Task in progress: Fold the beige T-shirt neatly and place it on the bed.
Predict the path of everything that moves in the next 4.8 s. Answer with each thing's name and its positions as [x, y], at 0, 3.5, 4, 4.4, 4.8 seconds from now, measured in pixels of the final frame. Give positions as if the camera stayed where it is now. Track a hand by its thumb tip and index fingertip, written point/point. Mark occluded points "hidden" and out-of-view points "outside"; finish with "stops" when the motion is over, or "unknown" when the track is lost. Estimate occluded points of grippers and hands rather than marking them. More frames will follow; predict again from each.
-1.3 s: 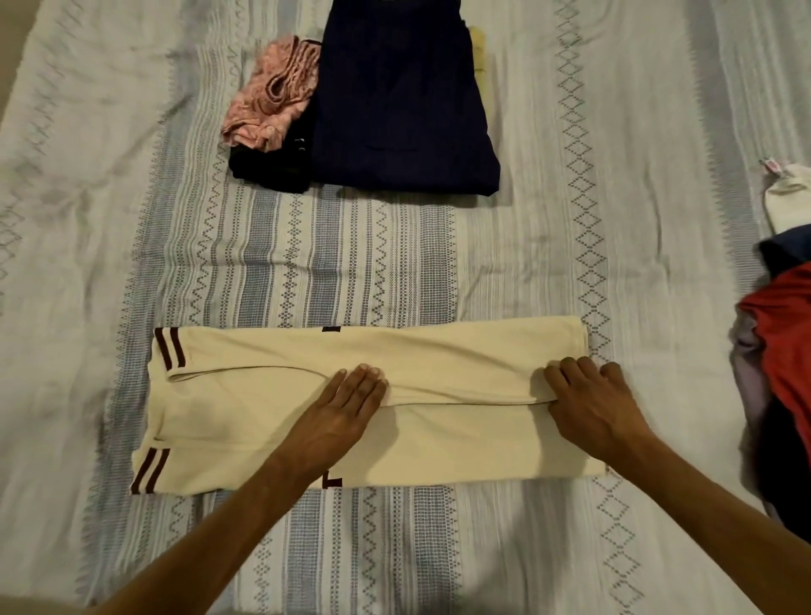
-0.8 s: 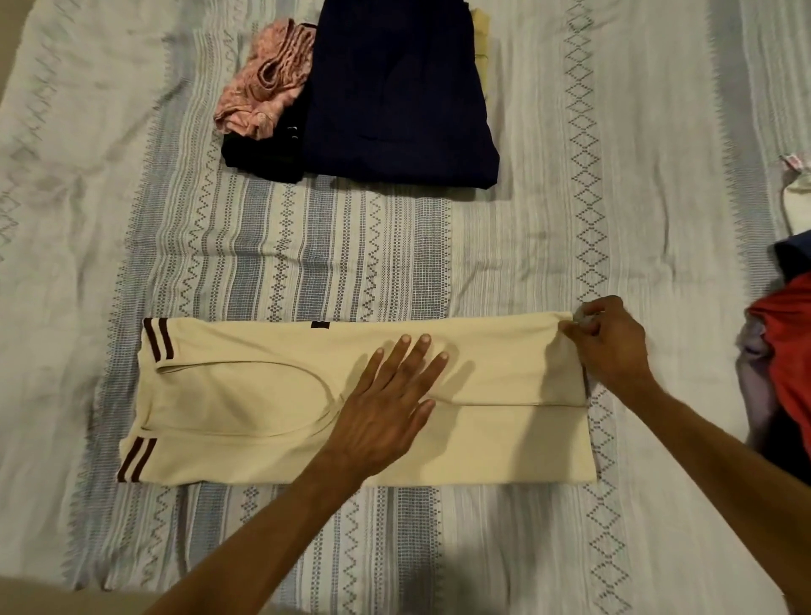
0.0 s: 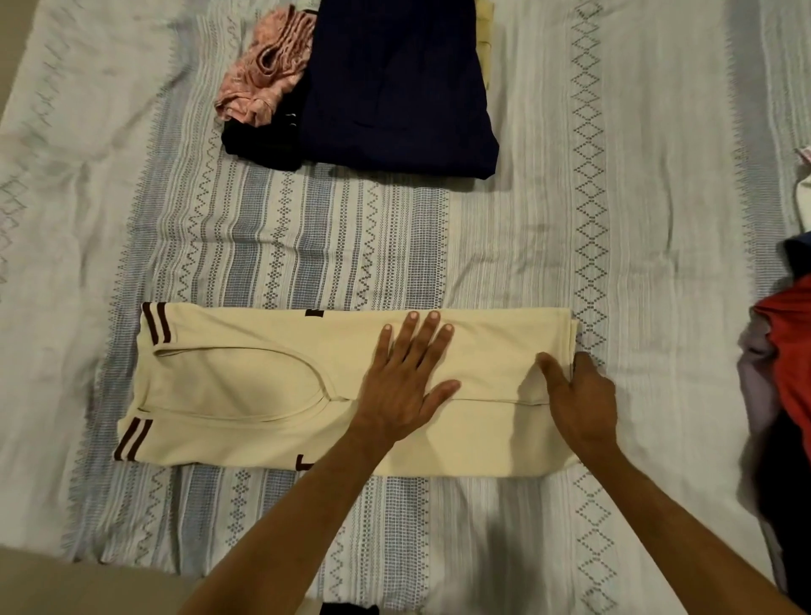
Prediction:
beige T-shirt: [355, 391] [271, 399] [284, 396] [293, 394] [300, 392]
left hand: [452, 379]/[440, 325] [287, 355]/[290, 340] unknown

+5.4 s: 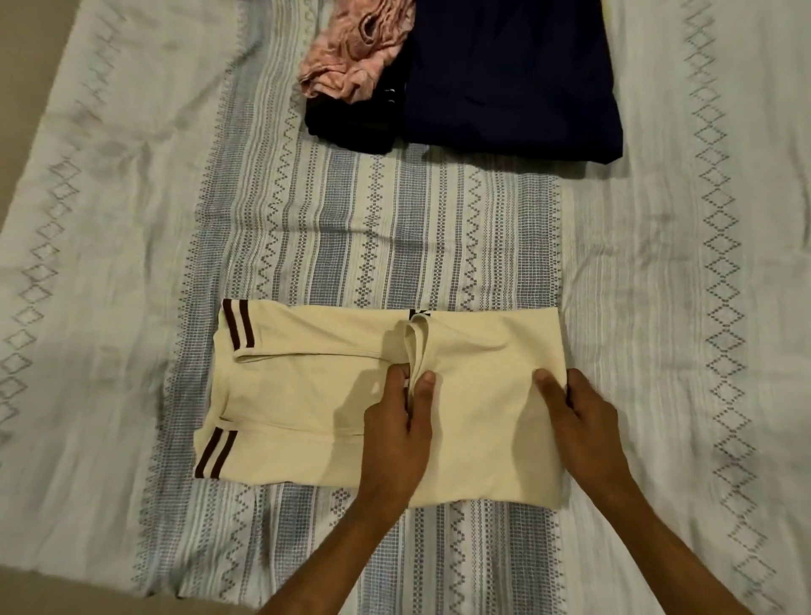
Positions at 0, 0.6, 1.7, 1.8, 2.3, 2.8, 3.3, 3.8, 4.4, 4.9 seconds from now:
beige T-shirt: [405, 403] [396, 400] [392, 397] [393, 398] [391, 398] [385, 403] [382, 403] [189, 399] [259, 392] [252, 380]
left hand: [424, 379]/[420, 357] [418, 375]/[411, 402] [413, 407]/[380, 347] [424, 415]/[398, 366] [416, 364]/[400, 383] [403, 372]/[385, 397] [396, 395]/[384, 356] [274, 350]/[301, 355] [214, 389]/[224, 386] [206, 379]/[223, 384]
right hand: [540, 374]/[555, 410] [540, 370]/[553, 409] [524, 383]/[539, 410] [521, 385]/[532, 403] [517, 385]/[530, 398] [518, 387]/[535, 412] [507, 388]/[524, 407] [222, 358]/[246, 377] [343, 366]/[356, 361] [290, 352]/[309, 337]

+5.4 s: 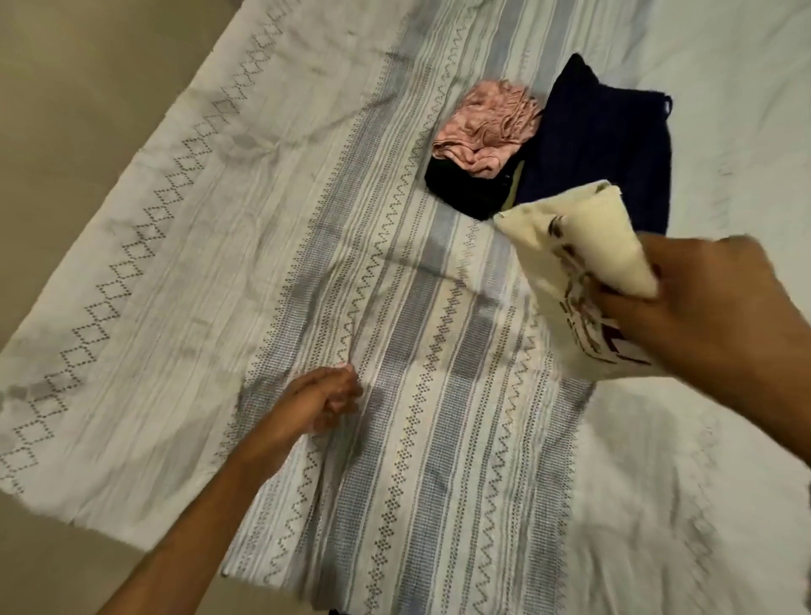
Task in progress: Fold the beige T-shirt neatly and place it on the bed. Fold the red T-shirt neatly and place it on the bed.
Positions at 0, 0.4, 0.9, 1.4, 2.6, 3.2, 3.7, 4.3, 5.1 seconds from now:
beige T-shirt: [585, 276] [492, 390] [485, 394] [474, 450] [382, 143] [366, 176] stops
left hand: [355, 364]/[363, 380] [442, 389]/[442, 396] [454, 425]/[445, 417] [449, 452]/[438, 437] [346, 157]/[327, 119] [345, 275]/[343, 273] [602, 380]/[587, 368] outside outside
right hand: [588, 276]/[615, 283] [453, 489]/[470, 459] [524, 442]/[531, 436] [533, 479]/[535, 466] [428, 98]/[440, 86] [449, 260]/[452, 252] [646, 405]/[641, 398] outside outside

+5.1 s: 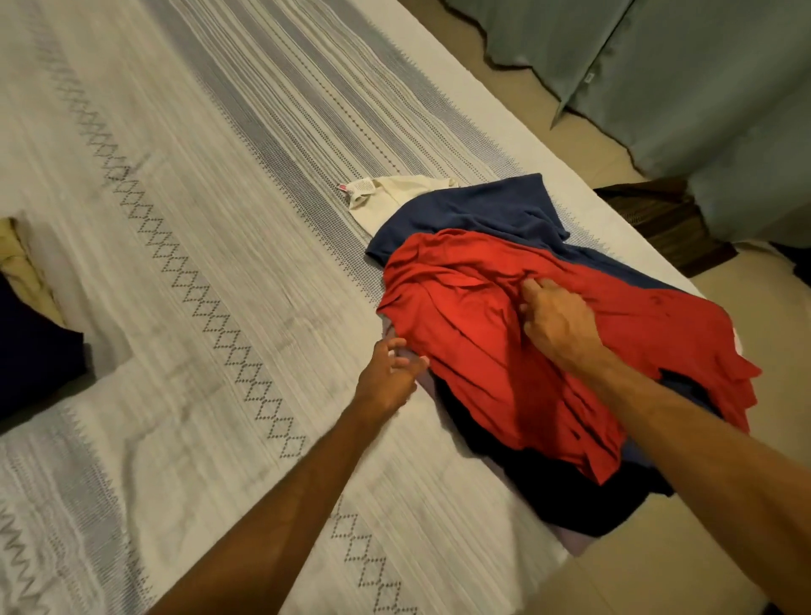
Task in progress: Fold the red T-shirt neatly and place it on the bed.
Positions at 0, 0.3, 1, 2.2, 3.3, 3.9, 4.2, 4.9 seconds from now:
red T-shirt: [558, 342] [457, 537] outside outside outside hidden hidden hidden
left hand: [421, 360]/[407, 351] [339, 453]/[354, 478] outside outside outside outside unknown
right hand: [523, 313]/[529, 307] [402, 546]/[399, 542] outside/[399, 613] [428, 613]/[429, 596] outside outside unknown

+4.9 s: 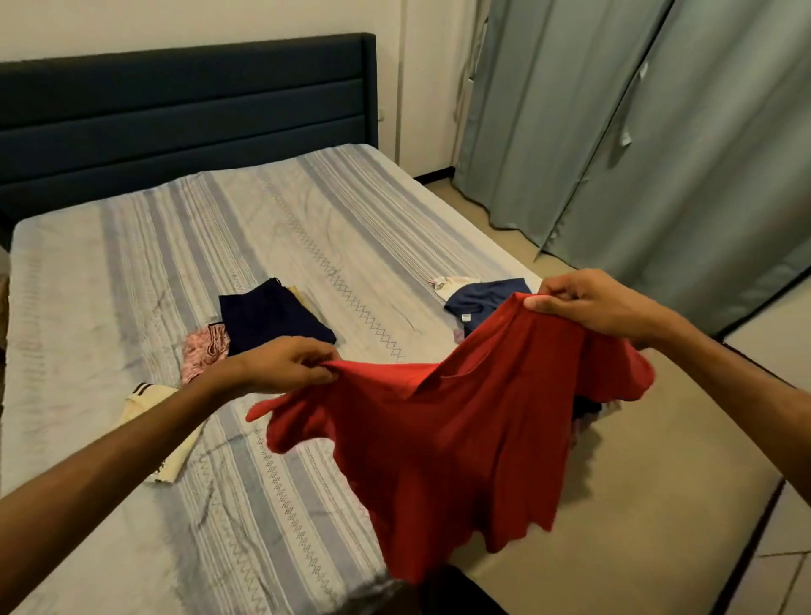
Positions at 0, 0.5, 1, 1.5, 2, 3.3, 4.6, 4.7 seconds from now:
red T-shirt: [456, 437] [451, 317] [447, 233] [323, 343] [172, 495] [396, 439] [390, 404] [390, 402]
left hand: [335, 376]/[333, 381] [397, 261]/[392, 271] [391, 201]/[392, 207] [239, 305]/[245, 301] [150, 314]/[154, 309] [317, 422]/[295, 423] [353, 335]/[352, 337] [367, 341]/[362, 340]
right hand: [527, 301]/[534, 316] [533, 254]/[537, 270] [520, 243]/[522, 247] [394, 388]/[410, 397] [314, 433]/[320, 444] [498, 415]/[512, 429] [394, 324]/[397, 327] [394, 326]/[398, 329]

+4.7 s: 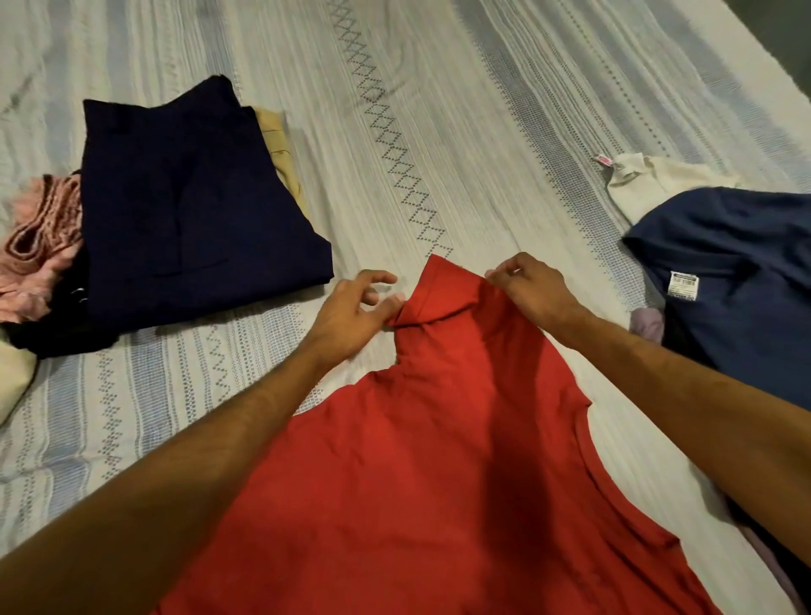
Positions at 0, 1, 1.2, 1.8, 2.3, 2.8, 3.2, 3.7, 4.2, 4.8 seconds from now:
red T-shirt: [424, 495] [431, 473] [427, 520] outside outside outside [423, 574] [422, 530] [422, 530] [414, 522]
left hand: [408, 299]/[398, 288] [388, 264]/[374, 268] [394, 363]/[371, 326] outside outside outside outside outside outside outside
right hand: [486, 270]/[494, 275] [501, 248]/[519, 249] [549, 324]/[568, 319] outside outside outside outside outside/[649, 601] [162, 548]/[165, 491] [103, 493]/[120, 453]

